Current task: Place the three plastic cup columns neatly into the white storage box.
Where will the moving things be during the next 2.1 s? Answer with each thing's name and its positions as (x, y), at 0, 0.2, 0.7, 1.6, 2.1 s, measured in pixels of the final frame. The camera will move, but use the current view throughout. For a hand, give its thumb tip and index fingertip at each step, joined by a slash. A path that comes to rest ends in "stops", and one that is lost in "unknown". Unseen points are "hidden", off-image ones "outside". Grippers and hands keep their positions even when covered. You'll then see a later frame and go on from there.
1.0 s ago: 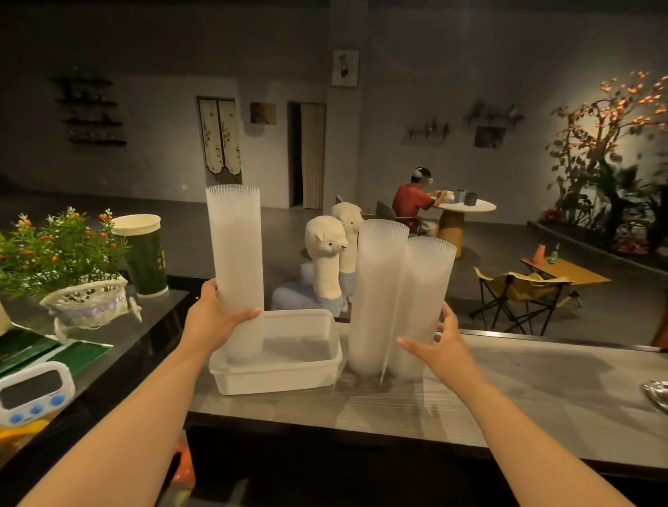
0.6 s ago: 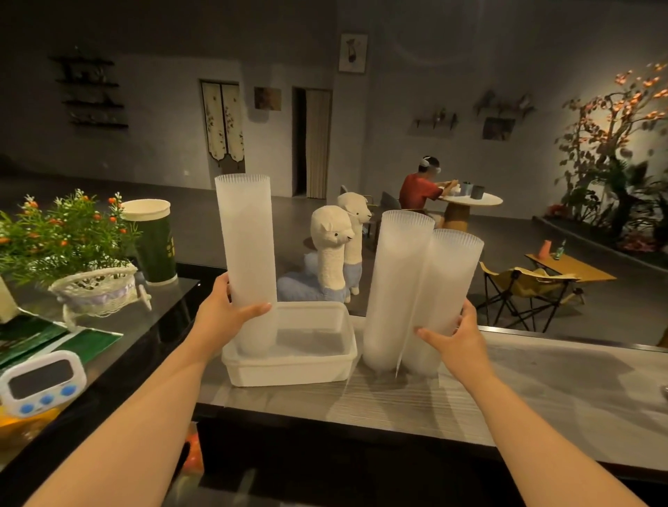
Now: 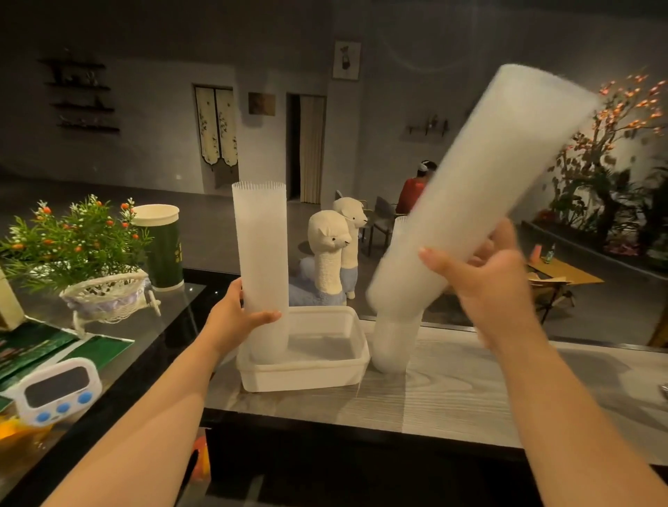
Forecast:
translucent plastic cup column: (475, 193) (343, 236) (313, 286) stops
translucent plastic cup column: (397, 329) (397, 329) (397, 329) (403, 289) (398, 234)
right hand: (421, 256)/(464, 208) (317, 278)/(353, 234) (292, 314)/(326, 274) (378, 298)/(431, 272) (368, 248)/(418, 225)

